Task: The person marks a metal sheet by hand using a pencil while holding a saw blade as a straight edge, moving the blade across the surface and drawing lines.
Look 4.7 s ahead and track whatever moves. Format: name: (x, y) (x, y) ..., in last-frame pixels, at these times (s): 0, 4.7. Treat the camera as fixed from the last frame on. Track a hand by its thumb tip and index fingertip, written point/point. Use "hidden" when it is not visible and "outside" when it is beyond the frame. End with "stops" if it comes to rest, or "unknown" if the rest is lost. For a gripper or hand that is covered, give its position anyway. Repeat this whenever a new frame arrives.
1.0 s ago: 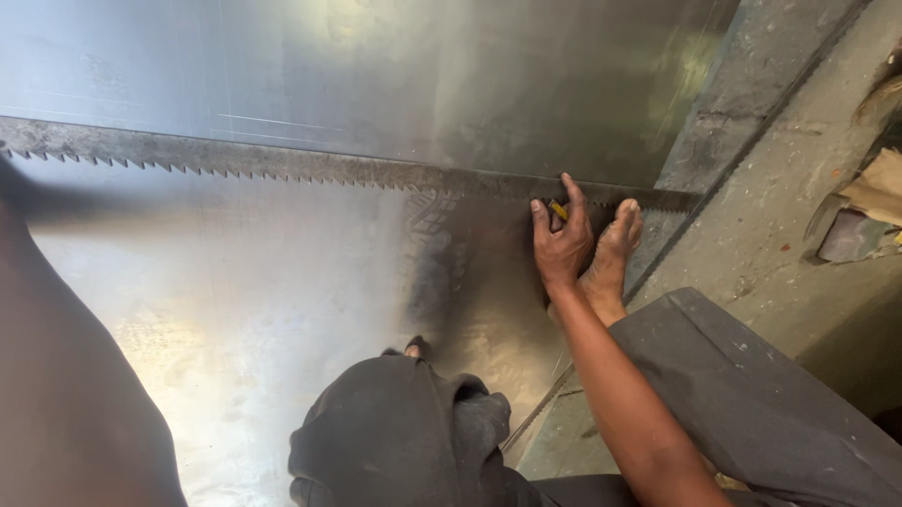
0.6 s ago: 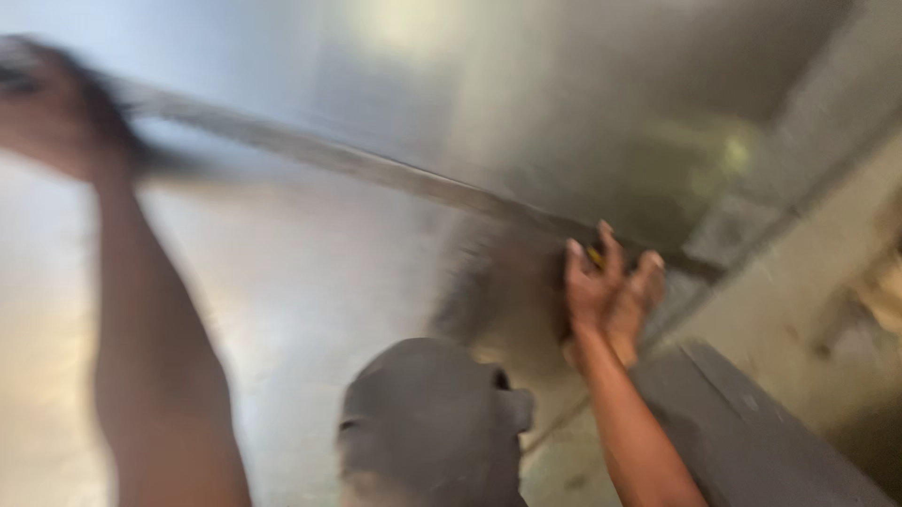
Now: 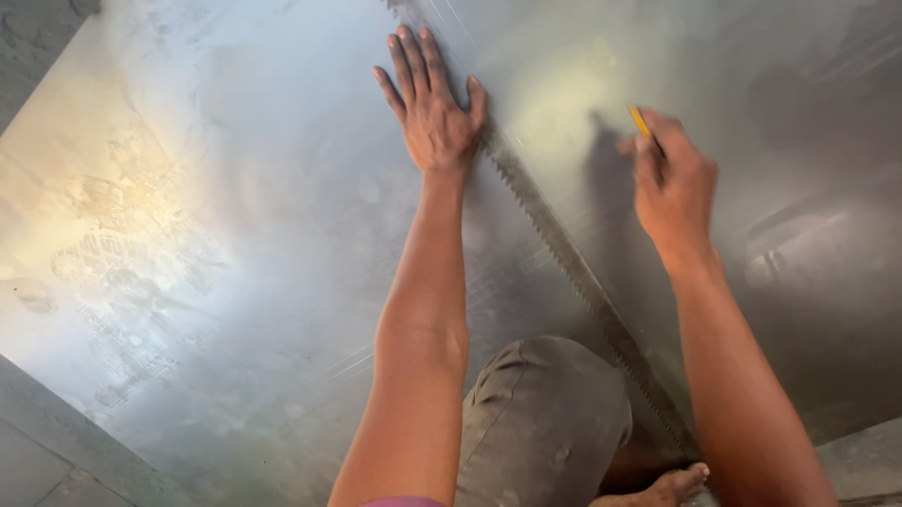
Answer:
long toothed saw blade: (528, 200) (550, 237)
short yellow pencil: (640, 121) (654, 422)
left hand: (468, 77)/(417, 27) (448, 55)/(399, 37)
right hand: (644, 141)/(638, 120) (651, 406)/(673, 407)

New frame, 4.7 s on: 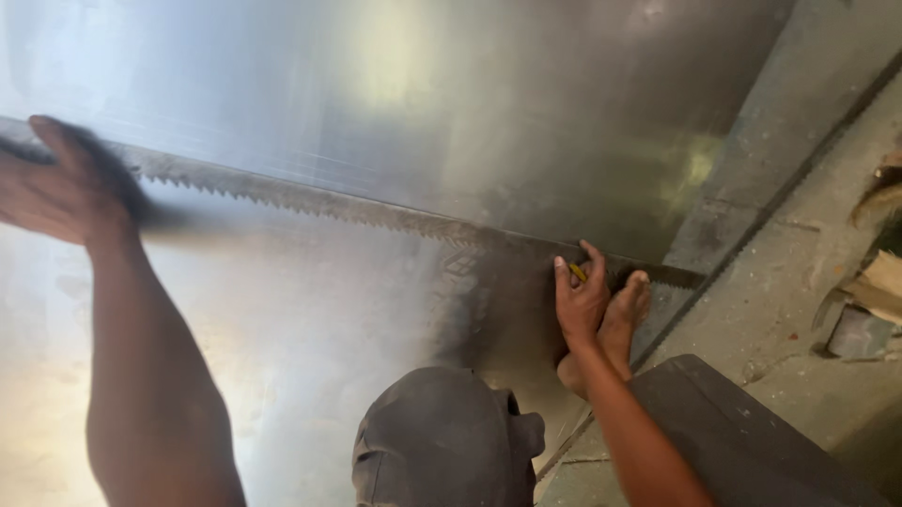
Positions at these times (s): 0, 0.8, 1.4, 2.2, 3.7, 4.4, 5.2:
long toothed saw blade: (324, 201) (239, 148) (342, 190) (334, 182) (103, 100) (318, 177) (378, 200)
left hand: (42, 125)/outside (106, 118)/(19, 118) (109, 116)/(54, 128) (143, 118)/(54, 118) (166, 127)/(95, 109) unknown
right hand: (562, 261)/(583, 244) (523, 196)/(542, 186) (586, 252)/(604, 236) (586, 253)/(609, 242) (431, 195)/(384, 177) (471, 206)/(435, 193) (681, 271)/(671, 258)

